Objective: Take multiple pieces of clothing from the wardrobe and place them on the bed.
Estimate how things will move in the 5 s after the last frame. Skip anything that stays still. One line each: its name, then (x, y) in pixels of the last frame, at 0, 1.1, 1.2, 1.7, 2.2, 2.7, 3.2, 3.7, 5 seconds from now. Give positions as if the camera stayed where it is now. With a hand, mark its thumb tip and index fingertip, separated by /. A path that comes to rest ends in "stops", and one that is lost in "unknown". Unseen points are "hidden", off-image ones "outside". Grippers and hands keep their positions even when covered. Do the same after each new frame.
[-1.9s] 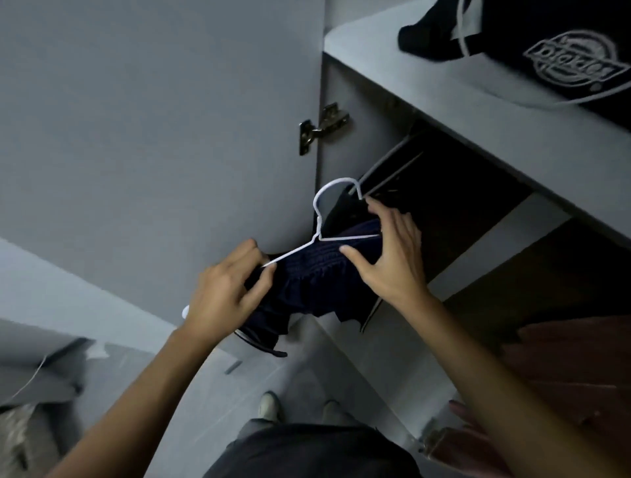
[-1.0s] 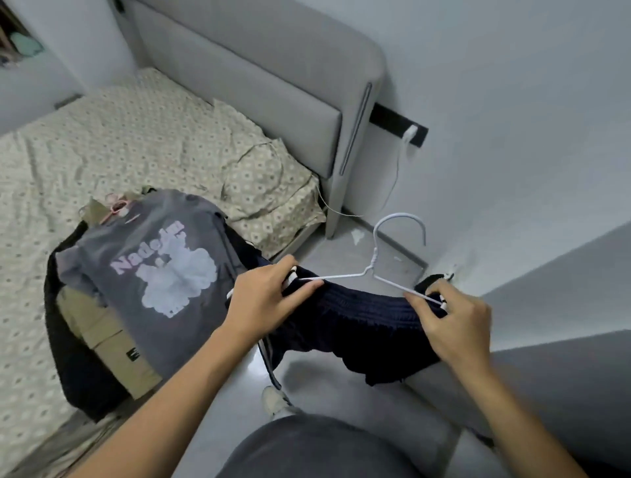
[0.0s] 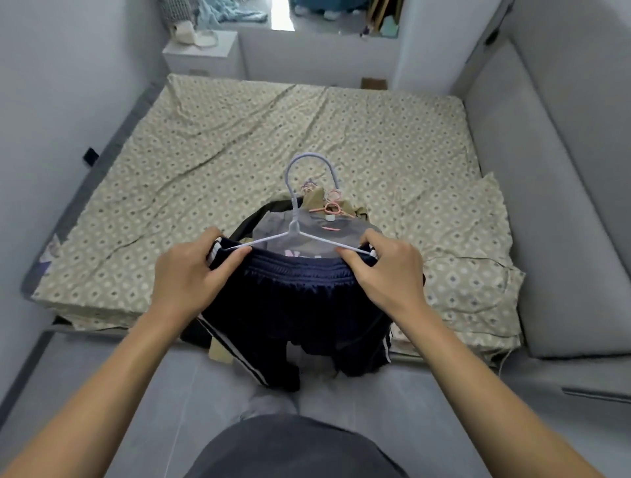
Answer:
navy white-striped shorts on hanger: (296, 304) (317, 257) (329, 270) stops
left hand: (244, 247)/(218, 258) (282, 189)/(278, 183) (285, 188)/(283, 180) (336, 222)/(349, 204) outside unknown
right hand: (341, 247)/(366, 259) (344, 193)/(349, 184) (352, 189)/(359, 179) (391, 261)/(420, 251) outside unknown

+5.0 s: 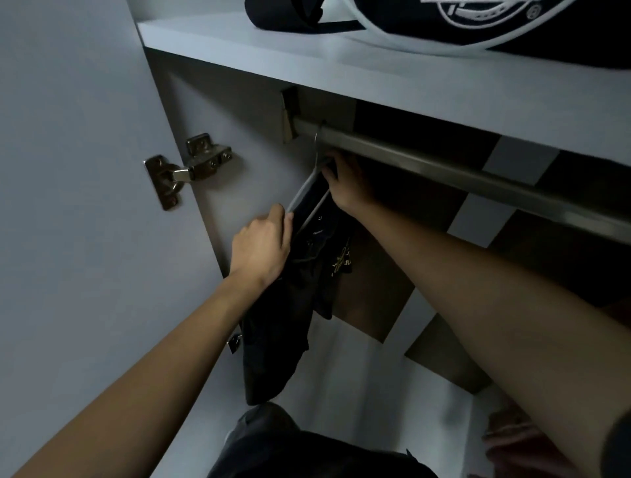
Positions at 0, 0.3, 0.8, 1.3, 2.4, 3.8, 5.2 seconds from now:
black yellow-print shorts on hanger: (296, 281) (292, 283) (291, 284) (286, 304) outside hidden hidden
left hand: (289, 213)/(277, 228) (283, 208)/(272, 223) (278, 216)/(263, 233) (280, 253)/(256, 278) unknown
right hand: (323, 170)/(327, 159) (320, 164)/(328, 150) (316, 168)/(326, 153) (326, 205)/(332, 199) unknown

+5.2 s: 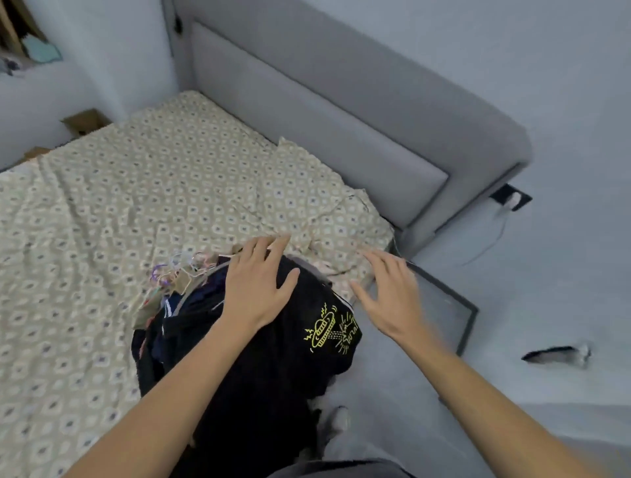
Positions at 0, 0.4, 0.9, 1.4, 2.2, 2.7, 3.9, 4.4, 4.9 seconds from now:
left hand: (295, 267)/(284, 237) (536, 361)/(538, 318) outside outside unknown
right hand: (353, 280)/(364, 253) (605, 426)/(630, 406) outside outside unknown

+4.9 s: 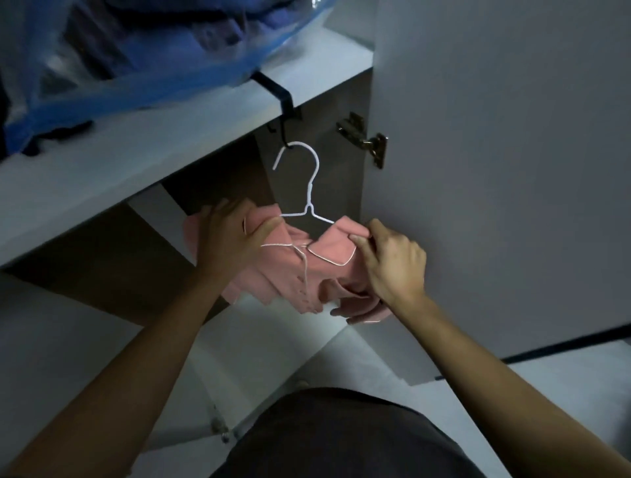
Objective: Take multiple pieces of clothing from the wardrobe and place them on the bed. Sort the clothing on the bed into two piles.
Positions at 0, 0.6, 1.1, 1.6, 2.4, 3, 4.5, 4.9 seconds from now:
pink button-up shirt on hanger: (306, 268) (412, 385) outside outside outside outside outside outside
left hand: (273, 219)/(252, 223) (415, 341)/(405, 325) outside unknown
right hand: (354, 233)/(374, 244) (528, 451)/(530, 463) outside unknown

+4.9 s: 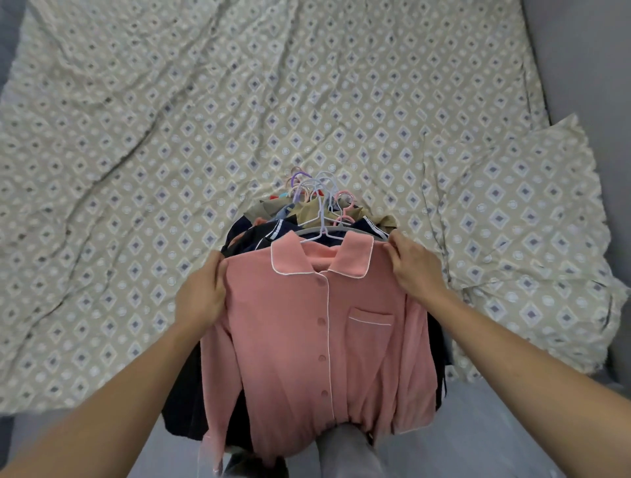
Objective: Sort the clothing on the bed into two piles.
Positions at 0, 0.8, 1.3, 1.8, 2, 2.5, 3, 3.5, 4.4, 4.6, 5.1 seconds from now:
pink button-up shirt on hanger: (320, 340) (74, 461) outside outside outside outside (63, 331) stops
left hand: (223, 262)/(222, 275) outside outside outside outside outside outside outside outside outside/(4, 453) (124, 454)/(139, 388)
right hand: (385, 244)/(394, 251) (155, 391)/(189, 409) outside outside outside outside (92, 253)/(109, 256) (25, 275)/(50, 257) outside outside outside/(315, 452)

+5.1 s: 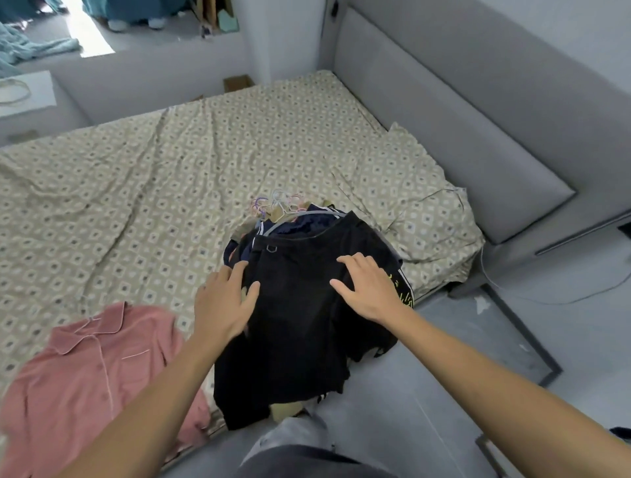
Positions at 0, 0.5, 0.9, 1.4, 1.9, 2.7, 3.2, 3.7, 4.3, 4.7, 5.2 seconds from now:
black yellow-print shorts on hanger: (306, 306) (306, 306) (306, 306) (325, 299) (341, 286) (483, 267) (537, 246) (482, 210) (446, 199) (447, 193) (455, 181)
left hand: (255, 282)/(243, 267) (266, 247)/(257, 241) (274, 238)/(258, 234) (273, 246)/(257, 251) (288, 235)/(281, 236) (458, 234)/(447, 235) (496, 210)/(471, 211) (442, 187)/(436, 188) (391, 177)/(383, 174) (397, 177)/(383, 173) (363, 192)/(343, 192)
right hand: (333, 279)/(340, 260) (354, 226)/(356, 215) (343, 217)/(345, 205) (342, 223)/(347, 215) (373, 204)/(379, 208) (581, 203)/(591, 207) (580, 184)/(586, 190) (521, 158)/(526, 164) (447, 152)/(448, 153) (427, 158)/(422, 154) (381, 177)/(372, 171)

